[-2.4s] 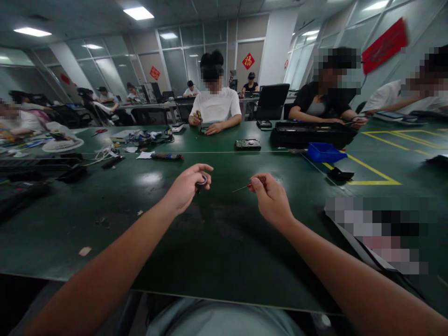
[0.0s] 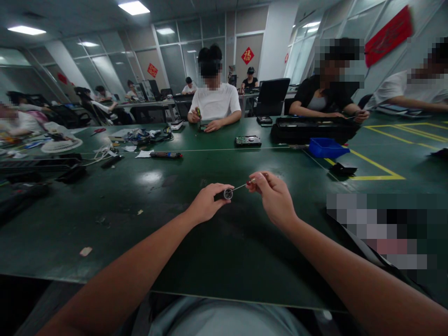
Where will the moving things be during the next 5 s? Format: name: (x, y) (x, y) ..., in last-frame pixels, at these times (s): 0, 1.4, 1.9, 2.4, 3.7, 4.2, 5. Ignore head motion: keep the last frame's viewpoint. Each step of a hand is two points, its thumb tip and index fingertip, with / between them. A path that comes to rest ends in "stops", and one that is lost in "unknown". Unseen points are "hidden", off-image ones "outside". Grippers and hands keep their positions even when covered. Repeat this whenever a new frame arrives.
black cylindrical part with silver rim: (225, 194) (213, 181) (231, 198) (213, 182) hidden hidden hidden
left hand: (229, 200)/(235, 189) (220, 184)/(220, 175) (237, 203)/(238, 197) (223, 186)/(220, 184) unknown

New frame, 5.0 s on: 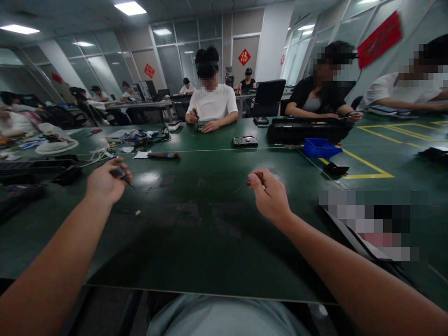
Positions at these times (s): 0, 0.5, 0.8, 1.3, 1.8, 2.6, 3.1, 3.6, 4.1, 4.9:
black cylindrical part with silver rim: (119, 174) (216, 185) (226, 195) (221, 191) stops
left hand: (123, 169)/(122, 161) (218, 185)/(227, 181) (231, 203)/(236, 190) (227, 199)/(230, 186) stops
right hand: (251, 176)/(249, 181) (250, 176)/(248, 176) (247, 177)/(245, 178) (257, 172)/(252, 174) (251, 176)/(249, 175) (240, 184)/(248, 189) (244, 182)/(240, 187) (246, 181)/(241, 182) (256, 170)/(253, 177) (243, 177)/(249, 188)

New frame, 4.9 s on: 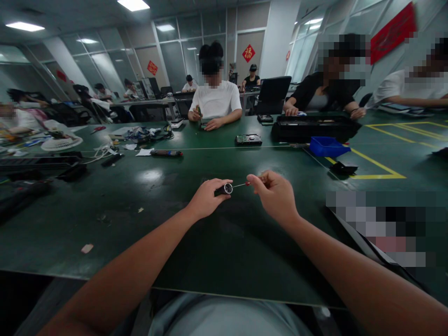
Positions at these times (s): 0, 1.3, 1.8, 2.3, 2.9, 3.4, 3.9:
black cylindrical part with silver rim: (224, 189) (224, 191) (224, 190) (224, 191) (220, 187) (221, 188) (214, 179)
left hand: (229, 196)/(233, 182) (228, 195)/(234, 182) (228, 196)/(233, 184) (228, 196)/(233, 185) (222, 192)/(229, 182) (224, 193)/(230, 183) (226, 180)/(222, 180)
right hand: (248, 176)/(254, 187) (258, 171)/(253, 175) (249, 175)/(252, 186) (251, 178)/(248, 181) (258, 170)/(253, 177) (253, 175)/(250, 180) (257, 173)/(253, 178)

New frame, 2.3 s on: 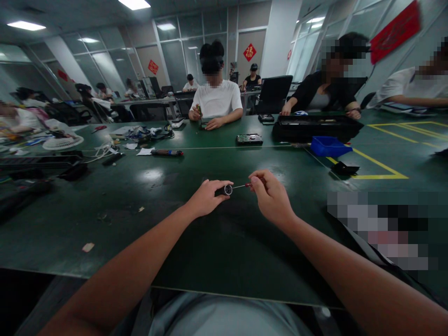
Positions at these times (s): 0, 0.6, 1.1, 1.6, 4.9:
black cylindrical part with silver rim: (225, 190) (220, 186) (221, 187) (215, 179) hidden
left hand: (228, 196)/(234, 184) (223, 191)/(229, 181) (225, 193)/(230, 183) (227, 179)/(222, 180) (65, 184)/(62, 176)
right hand: (252, 177)/(248, 181) (258, 169)/(254, 176) (254, 174)/(251, 180) (258, 172)/(254, 177) (252, 175)/(249, 180)

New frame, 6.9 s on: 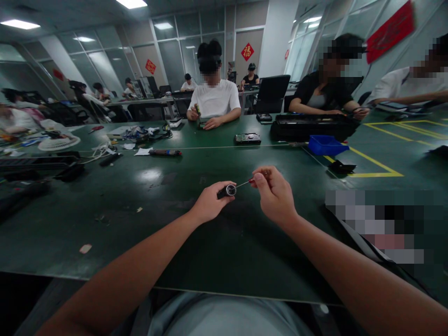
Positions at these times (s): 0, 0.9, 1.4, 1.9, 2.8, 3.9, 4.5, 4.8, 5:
right hand: (256, 175)/(252, 176) (248, 187)/(245, 185) (254, 174)/(250, 177) (260, 166)/(255, 174) (245, 179)/(249, 185) (253, 173)/(247, 176) (255, 171)/(250, 175) (252, 173)/(247, 177) (244, 178)/(249, 186)

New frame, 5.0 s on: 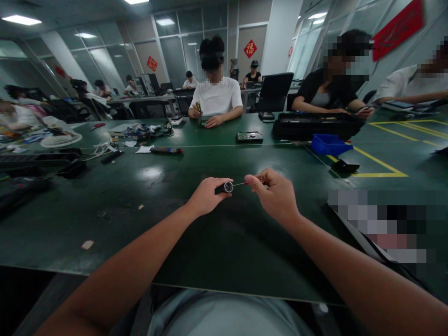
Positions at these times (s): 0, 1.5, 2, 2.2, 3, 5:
small red-handled screwdriver: (247, 183) (251, 179) (261, 174) (262, 173) (259, 175) (253, 178)
black cylindrical part with silver rim: (225, 188) (221, 186) (221, 180) (232, 184) (205, 170) hidden
left hand: (230, 194)/(233, 181) (226, 191)/(229, 181) (233, 182)/(228, 180) (240, 188)/(239, 185) (215, 174)/(214, 171) unknown
right hand: (247, 176)/(252, 184) (259, 168)/(254, 174) (273, 163)/(265, 168) (275, 163)/(265, 168) (270, 166)/(262, 169) (261, 169)/(255, 175)

